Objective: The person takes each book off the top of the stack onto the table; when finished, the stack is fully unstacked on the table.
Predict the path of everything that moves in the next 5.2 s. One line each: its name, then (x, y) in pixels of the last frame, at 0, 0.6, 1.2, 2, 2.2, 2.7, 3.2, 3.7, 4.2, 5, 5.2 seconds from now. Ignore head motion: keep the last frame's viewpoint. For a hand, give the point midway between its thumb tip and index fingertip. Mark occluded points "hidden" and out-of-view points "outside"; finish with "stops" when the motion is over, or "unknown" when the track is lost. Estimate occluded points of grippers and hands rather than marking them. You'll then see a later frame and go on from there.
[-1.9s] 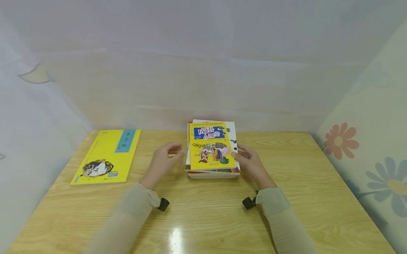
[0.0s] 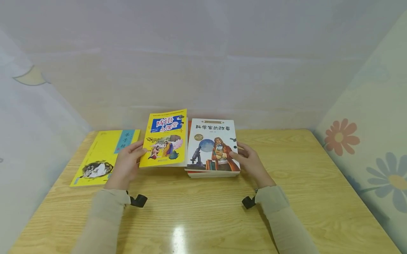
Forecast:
white book with astronomer cover: (212, 144) (212, 144) (212, 144) (213, 144) (215, 145) (222, 148) (228, 148) (256, 139) (264, 146) (256, 151) (255, 152)

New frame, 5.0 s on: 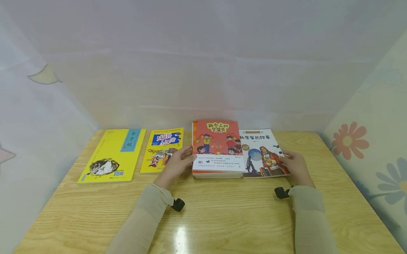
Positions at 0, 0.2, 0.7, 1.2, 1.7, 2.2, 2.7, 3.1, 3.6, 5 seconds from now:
red book with white band: (218, 145) (218, 145) (218, 145) (218, 145) (215, 145) (216, 145) (219, 145) (220, 147) (240, 146) hidden
right hand: (276, 153) (276, 152) (254, 144) (234, 152) (234, 152) (236, 152) (238, 151) (242, 152) (262, 146) unknown

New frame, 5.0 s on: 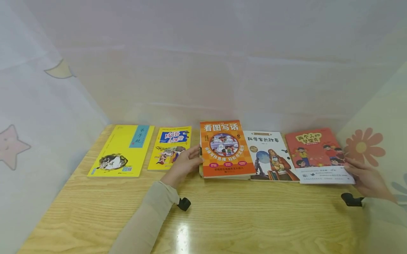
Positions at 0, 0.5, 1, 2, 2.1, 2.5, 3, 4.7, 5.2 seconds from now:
orange book with round picture: (225, 147) (225, 147) (225, 148) (219, 149) (217, 149) (216, 149) (210, 147) hidden hidden
left hand: (198, 151) (197, 151) (198, 150) (193, 153) (192, 153) (191, 154) (183, 150) unknown

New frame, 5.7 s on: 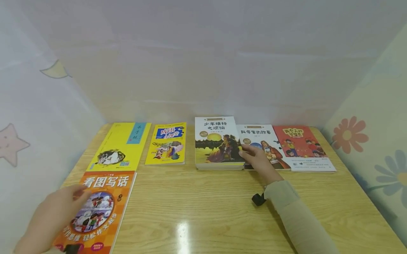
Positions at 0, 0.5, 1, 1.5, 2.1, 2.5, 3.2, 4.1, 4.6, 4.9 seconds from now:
white book with sunset couple cover: (218, 140) (218, 140) (218, 140) (216, 145) (217, 143) (212, 138) (168, 179) (157, 217) (160, 214) (161, 217)

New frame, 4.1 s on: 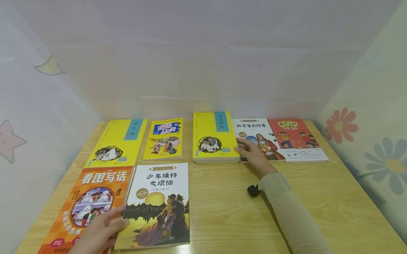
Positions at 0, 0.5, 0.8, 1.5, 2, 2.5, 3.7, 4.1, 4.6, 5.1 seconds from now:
yellow book with blue title strip: (215, 135) (215, 135) (215, 135) (215, 135) (215, 135) (215, 134) (214, 137) (212, 162) (217, 198) (218, 202)
left hand: (121, 214) (124, 210) (133, 186) (177, 135) (188, 134) (190, 134) (186, 141) (183, 166) (185, 202) (187, 208)

